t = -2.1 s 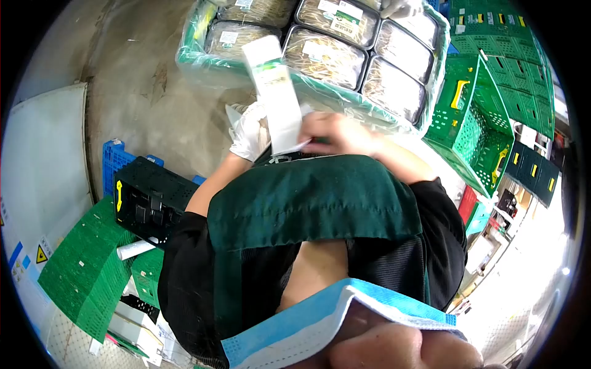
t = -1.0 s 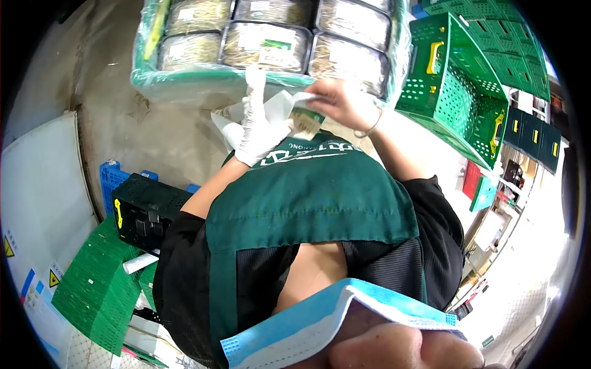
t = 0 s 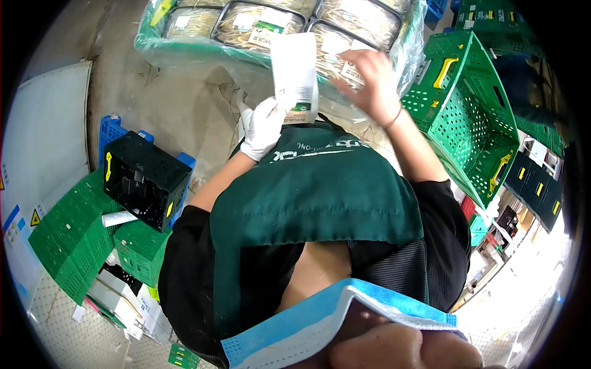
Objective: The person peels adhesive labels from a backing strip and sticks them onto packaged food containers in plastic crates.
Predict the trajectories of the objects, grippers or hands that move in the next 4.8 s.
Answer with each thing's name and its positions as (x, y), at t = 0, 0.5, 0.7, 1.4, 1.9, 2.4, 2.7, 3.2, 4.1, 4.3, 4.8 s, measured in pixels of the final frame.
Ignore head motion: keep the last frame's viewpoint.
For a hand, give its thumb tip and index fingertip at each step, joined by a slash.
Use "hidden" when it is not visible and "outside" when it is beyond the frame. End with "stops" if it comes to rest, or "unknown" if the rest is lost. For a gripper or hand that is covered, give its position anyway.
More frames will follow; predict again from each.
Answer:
long label backing strip: (295, 81) (293, 94) (296, 111) (311, 98) (308, 84) (268, 78) (192, 67) (139, 84) (145, 67) (129, 66) (146, 57)
green and white label: (298, 109) (301, 106) (304, 117) (372, 22) (372, 22) (372, 22) (372, 22) hidden hidden hidden hidden
green and white label: hidden hidden hidden (317, 82) outside outside outside hidden hidden hidden hidden
green and white label: hidden hidden hidden hidden (318, 64) (277, 53) (213, 64) (201, 21) hidden hidden (204, 24)
green and white label: hidden hidden hidden hidden hidden hidden hidden (137, 76) (144, 56) (131, 55) (157, 12)
left hand: (283, 105)/(288, 100) (306, 119)/(292, 73) (293, 106)/(296, 97) (297, 97)/(297, 81) (290, 97)/(291, 98) (263, 92)/(262, 83) (205, 87)/(188, 68) (135, 88)/(137, 83) (143, 70)/(143, 63) (135, 75)/(137, 71) (139, 79)/(139, 75)
right hand: (334, 86)/(339, 56) (312, 112)/(307, 96) (320, 98)/(319, 92) (330, 74)/(330, 60) outside (283, 40)/(284, 22) (214, 71)/(207, 56) (195, 25)/(203, 6) (147, 34)/(155, 32) (132, 34)/(138, 34) (169, 0)/outside

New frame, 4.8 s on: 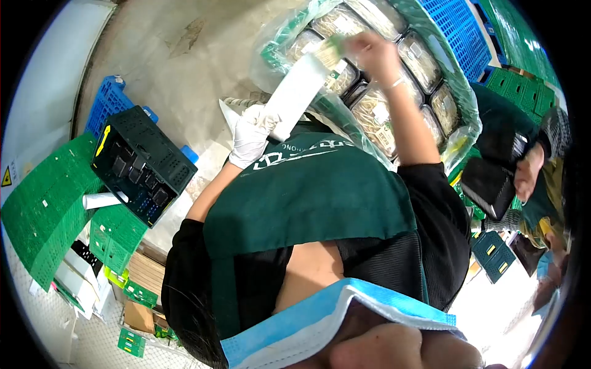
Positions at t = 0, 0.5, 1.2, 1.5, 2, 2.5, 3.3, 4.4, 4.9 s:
long label backing strip: (294, 97) (221, 127) (265, 101) (243, 88) (135, 117) (173, 160) (180, 151) (208, 102) (212, 133)
green and white label: (332, 49) (352, 41) (348, 44) (348, 44) (348, 44) (348, 44) hidden hidden hidden
left hand: (274, 119)/(274, 113) (248, 113)/(235, 100) (259, 113)/(271, 100) (230, 94)/(229, 92) (114, 116)/(114, 109) (143, 169)/(144, 154) (186, 160)/(152, 152) (183, 108)/(182, 101) (86, 166)/(85, 165)
right hand: (350, 47)/(349, 42) (353, 51)/(364, 26) (273, 77)/(275, 76) (329, 41)/(343, 47) (304, 33)/(306, 28) (166, 94)/(172, 117) (188, 119)/(182, 125) (261, 97)/(269, 56) (341, 125)/(341, 120)

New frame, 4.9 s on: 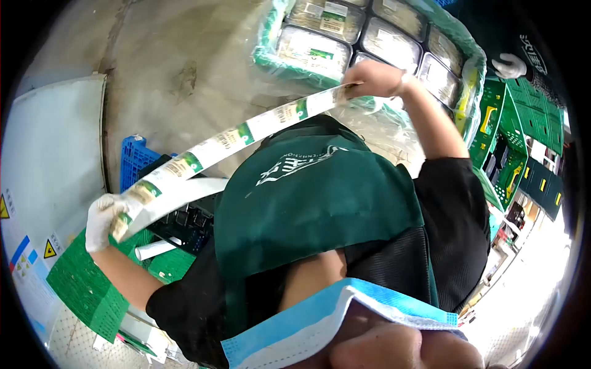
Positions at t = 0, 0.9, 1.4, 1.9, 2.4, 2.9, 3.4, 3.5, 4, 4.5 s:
long label backing strip: (231, 140) (246, 123) (265, 119) (286, 88) (328, 63) (336, 51) (338, 66) (336, 55) (393, 58) (393, 73)
green and white label: (328, 100) (325, 91) (282, 98) (326, 72) (366, 53) outside outside outside outside hidden
green and white label: hidden hidden hidden hidden hidden hidden hidden hidden (384, 43) (410, 22)
left hand: (122, 206)/(122, 206) (157, 175)/(161, 171) (251, 115)/(256, 115) (286, 109)/(294, 95) (340, 65)/(341, 48) (332, 55)/(332, 42) (336, 61)/(329, 42) (331, 47)/(334, 45) (387, 61)/(384, 58) (385, 62)/(381, 59)
right hand: (351, 94)/(348, 90) (361, 69)/(352, 61) (305, 57)/(308, 51) (305, 100)/(301, 88) (371, 62)/(373, 50) outside outside outside (414, 33)/(413, 29) (414, 42)/(407, 34)

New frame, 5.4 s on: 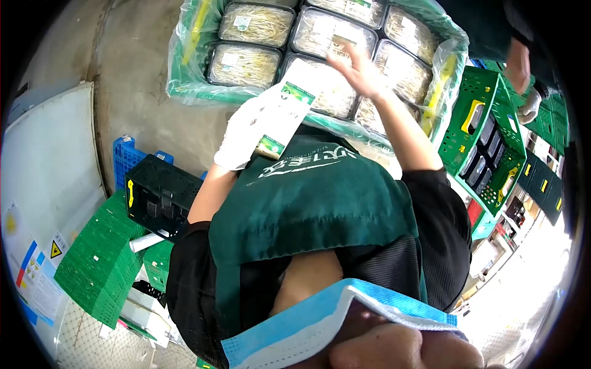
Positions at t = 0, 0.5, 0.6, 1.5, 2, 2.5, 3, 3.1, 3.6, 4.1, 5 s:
long label backing strip: (283, 118) (284, 133) (259, 130) (371, 169) (362, 166) (382, 163) (348, 143) (350, 145) (353, 140) (368, 151) (332, 143)
green and white label: (295, 95) (332, 70) (346, 76) (332, 92) stops
green and white label: hidden (285, 120) (271, 113) (425, 105) (411, 115) (400, 122) stops
green and white label: hidden hidden hidden (373, 153) (371, 146) (382, 157) (406, 76) (410, 79) stops
green and white label: hidden hidden hidden hidden hidden hidden (358, 125) (360, 126) (360, 120) (372, 140) (422, 45)
left hand: (269, 112)/(274, 105) (268, 137)/(268, 129) (248, 141)/(247, 133) (359, 173)/(356, 164) (364, 157)/(366, 141) (381, 155)/(383, 145) (338, 144)/(337, 134) (338, 143)/(339, 132) (340, 137)/(339, 124) (364, 140)/(365, 127) (328, 142)/(326, 132)
right hand: (329, 59)/(342, 36) (338, 75)/(344, 70) (349, 72)/(356, 61) (423, 116)/(428, 106) (402, 146)/(403, 123) (398, 162)/(398, 153) (416, 76)/(415, 63) (417, 75)/(418, 62) (423, 77)/(418, 61) (397, 143)/(394, 135) (416, 78)/(422, 58)

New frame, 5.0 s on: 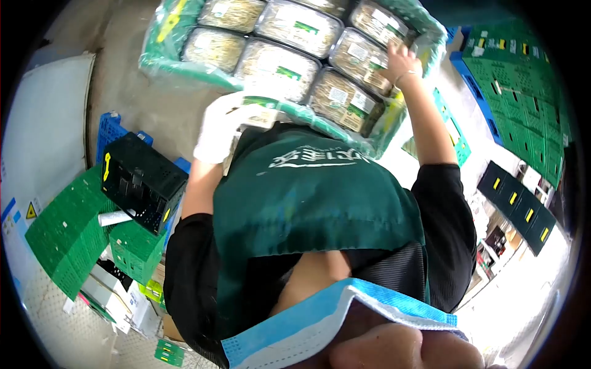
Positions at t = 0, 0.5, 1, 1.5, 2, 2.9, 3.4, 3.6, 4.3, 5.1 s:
long label backing strip: (259, 111) (211, 91) (220, 81) (180, 80) (150, 90) (151, 98) (160, 80) (151, 95) (150, 91) (148, 54)
green and white label: (260, 107) (222, 95) (248, 70) (220, 33) (241, 15) stops
green and white label: hidden hidden hidden hidden (196, 97) (221, 51) stops
green and white label: hidden hidden hidden hidden hidden (161, 80) (166, 76) (159, 90) outside outside
left hand: (252, 108)/(255, 100) (205, 86)/(213, 75) (215, 72)/(226, 58) (171, 96)/(173, 88) (144, 93)/(150, 77) (138, 103)/(141, 95) (160, 79)/(162, 77) (158, 89)/(159, 86) (143, 97)/(146, 94) (145, 64)/(151, 57)
right hand: (379, 67)/(388, 46) (382, 67)/(397, 54) (347, 61)/(356, 43) (210, 23)/(216, 17) (199, 33)/(206, 21) (174, 47)/(187, 34) (164, 68)/(161, 53) (161, 67)/(157, 59) outside (264, 22)/(280, 7)

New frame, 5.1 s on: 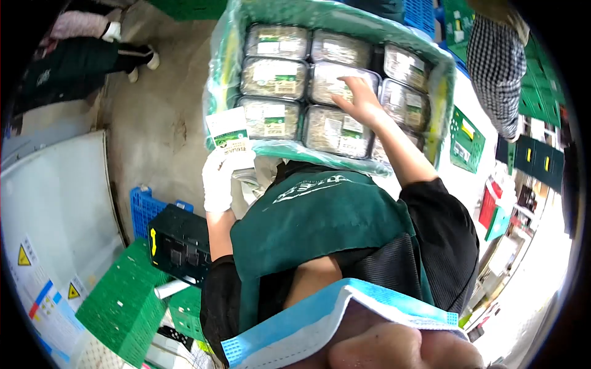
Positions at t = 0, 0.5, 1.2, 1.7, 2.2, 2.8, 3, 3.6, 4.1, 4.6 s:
long label backing strip: (233, 143) (229, 225) (257, 364) outside (222, 367) (204, 339) (208, 339) (207, 338) (210, 338) (196, 337)
left hand: (236, 156)/(236, 145) (233, 237)/(232, 229) outside outside outside (195, 345)/(189, 343) (198, 346)/(194, 342) (193, 342)/(194, 341) (197, 343)/(195, 339) (187, 340)/(184, 336)
right hand: (335, 98)/(341, 79) (401, 169)/(401, 155) (339, 225)/(338, 218) (303, 215)/(305, 203) (270, 276)/(272, 268) (308, 282)/(313, 278) (312, 289)/(315, 284) (308, 307)/(311, 303) (304, 310)/(310, 307) (291, 316)/(294, 312)

